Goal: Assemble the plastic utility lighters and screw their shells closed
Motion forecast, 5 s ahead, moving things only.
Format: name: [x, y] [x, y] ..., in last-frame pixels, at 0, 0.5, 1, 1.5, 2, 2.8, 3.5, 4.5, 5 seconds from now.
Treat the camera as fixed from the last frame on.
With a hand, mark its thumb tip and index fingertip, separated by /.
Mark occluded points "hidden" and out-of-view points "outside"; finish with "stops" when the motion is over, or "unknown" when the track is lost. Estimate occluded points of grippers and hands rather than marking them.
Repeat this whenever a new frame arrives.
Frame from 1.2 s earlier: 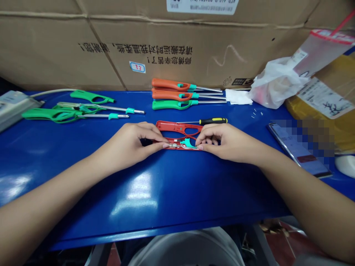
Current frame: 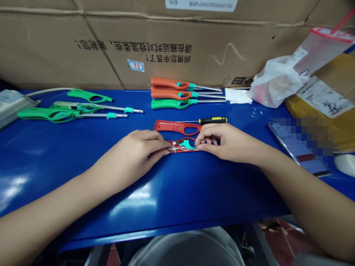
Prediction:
left hand: [171, 150]/[174, 149] [169, 146]/[174, 145] [173, 150]/[180, 145] [176, 151]/[182, 147] [177, 149]/[180, 147] [167, 153]/[170, 152] [170, 153]/[171, 151] [161, 133]/[165, 126] [160, 122]/[160, 124]
right hand: [199, 146]/[196, 149] [199, 147]/[196, 149] [187, 151]/[183, 147] [190, 142]/[187, 144] [205, 135]/[204, 137] [200, 147]/[205, 148] [199, 145]/[202, 149] [200, 134]/[197, 132] [200, 128]/[194, 114]

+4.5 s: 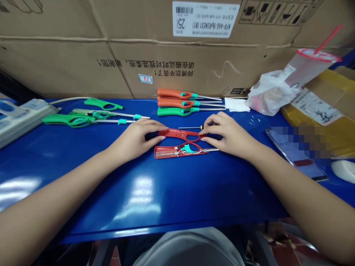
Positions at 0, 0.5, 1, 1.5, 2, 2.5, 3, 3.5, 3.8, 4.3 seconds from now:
red plastic lighter half-shell cover: [181, 134] [184, 129] [182, 138] [178, 149] [168, 130] stops
left hand: [167, 137]/[170, 131] [167, 127]/[166, 129] [171, 147]/[172, 134] [167, 153]/[169, 147] [167, 137]/[168, 128] [176, 156]/[183, 150] [177, 156]/[184, 149] [177, 155]/[183, 150] [177, 155]/[185, 149] [177, 156]/[188, 150]
right hand: [202, 139]/[199, 137] [202, 133]/[196, 121] [193, 144]/[189, 131] [188, 158]/[184, 140] [190, 148]/[185, 141] [188, 151]/[183, 150] [189, 151]/[183, 150] [188, 151]/[182, 152] [188, 150]/[184, 150] [199, 132]/[193, 132]

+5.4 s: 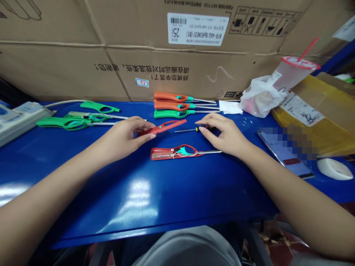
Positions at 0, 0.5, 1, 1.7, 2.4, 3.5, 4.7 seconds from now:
red plastic lighter half-shell cover: [161, 128] [178, 150] stops
left hand: [159, 135]/[157, 129] [172, 156]/[177, 147] [171, 157]/[176, 150] [170, 158]/[174, 152] [170, 158]/[174, 151] [168, 159]/[171, 152] [169, 156]/[172, 151]
right hand: [201, 129]/[195, 127] [202, 153]/[201, 152] [201, 155]/[202, 155] [200, 154]/[201, 153] [201, 154]/[201, 154] [199, 155]/[202, 153] [197, 154]/[203, 153]

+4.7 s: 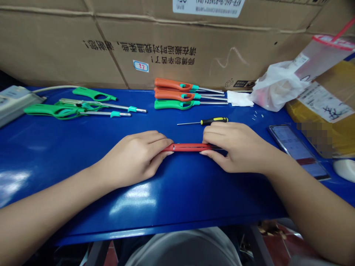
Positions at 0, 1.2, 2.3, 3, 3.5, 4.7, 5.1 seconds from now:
red plastic lighter half-shell cover: [180, 146] [181, 144] [190, 134] stops
left hand: [171, 152]/[174, 147] [173, 151]/[178, 144] [175, 153]/[174, 122] [173, 155]/[175, 145] [176, 155]/[177, 148] [179, 153]/[181, 148] [178, 148]/[180, 146]
right hand: [203, 151]/[209, 150] [196, 152]/[197, 149] [208, 133]/[209, 135] [204, 149]/[204, 150] [203, 152]/[206, 156] [205, 151]/[208, 152] [205, 149]/[208, 151]

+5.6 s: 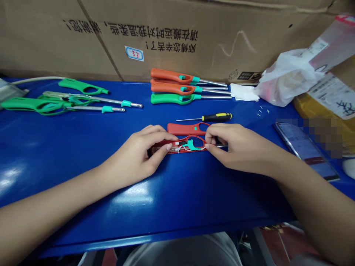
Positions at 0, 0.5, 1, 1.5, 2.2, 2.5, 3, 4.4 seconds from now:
red lighter body with teal trigger and metal wand: [191, 145] [190, 145] [188, 142] [188, 143] [188, 143] [187, 143] [183, 149] [180, 158]
left hand: [171, 145]/[178, 142] [170, 144]/[178, 143] [170, 141]/[180, 135] [174, 153]/[190, 141] [171, 150]/[190, 137] [170, 149]/[186, 132] [179, 153]/[183, 142] [177, 155]/[175, 156]
right hand: [210, 147]/[211, 148] [207, 144]/[212, 150] [202, 141]/[203, 143] [194, 143]/[194, 149] [194, 144]/[195, 150] [200, 149]/[199, 140] [191, 157]/[194, 148] [189, 159]/[189, 162]

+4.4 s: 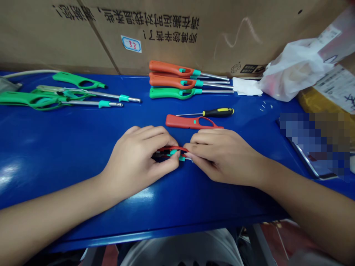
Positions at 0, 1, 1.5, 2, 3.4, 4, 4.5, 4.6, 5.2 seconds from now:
red lighter body with teal trigger and metal wand: [180, 154] [179, 151] [178, 150] [182, 147] [184, 148] stops
left hand: [177, 151]/[175, 152] [175, 147]/[173, 149] [175, 151]/[173, 148] [178, 152]/[187, 135] [181, 156]/[185, 144] [177, 147]/[180, 146] [177, 148]/[180, 146] [177, 147]/[180, 147] [180, 158]/[180, 150]
right hand: [189, 155]/[189, 158] [183, 158]/[191, 152] [184, 155]/[188, 146] [184, 147]/[187, 146] [188, 144]/[192, 151] [202, 149]/[199, 148] [194, 154]/[193, 158] [193, 155]/[192, 160] [201, 152]/[203, 154]

